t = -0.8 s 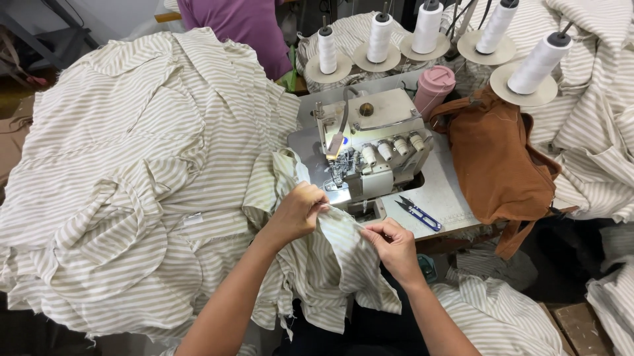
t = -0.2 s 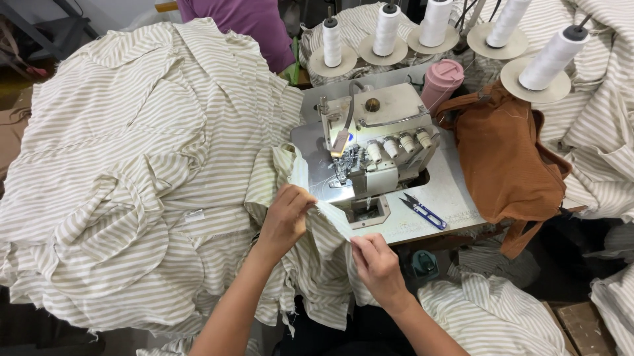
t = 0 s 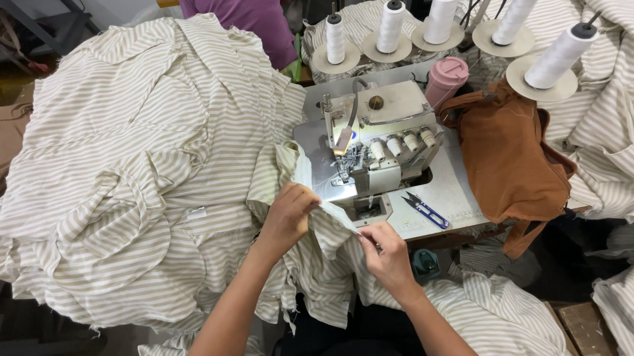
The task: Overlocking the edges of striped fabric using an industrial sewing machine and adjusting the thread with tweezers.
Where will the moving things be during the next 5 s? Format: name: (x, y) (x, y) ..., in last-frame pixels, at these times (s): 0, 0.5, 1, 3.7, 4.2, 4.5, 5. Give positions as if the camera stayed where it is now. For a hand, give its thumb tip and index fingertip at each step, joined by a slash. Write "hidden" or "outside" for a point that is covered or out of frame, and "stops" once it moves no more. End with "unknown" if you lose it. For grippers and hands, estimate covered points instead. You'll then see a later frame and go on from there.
beige and white striped garment: (313, 240) (319, 229) (323, 215) (333, 266) (335, 271) (334, 262) (338, 245)
left hand: (314, 203)/(316, 205) (287, 191)/(290, 183) (300, 237)/(302, 235) unknown
right hand: (360, 237)/(358, 233) (368, 219)/(367, 220) (313, 243)/(315, 234) (325, 323)/(327, 331) (323, 341)/(326, 331) (328, 308)/(336, 305) (367, 249)/(357, 242)

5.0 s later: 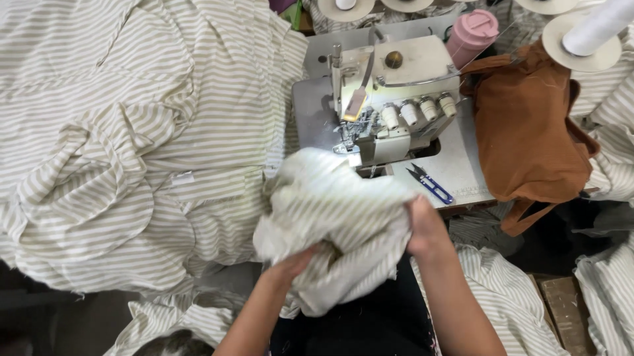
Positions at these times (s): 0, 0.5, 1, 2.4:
left hand: (334, 249)/(337, 233) (310, 203)/(315, 194) (330, 204)/(329, 201) (334, 221)/(333, 217)
right hand: (365, 231)/(356, 223) (377, 190)/(371, 188) (333, 218)/(338, 211) (340, 215)/(341, 219)

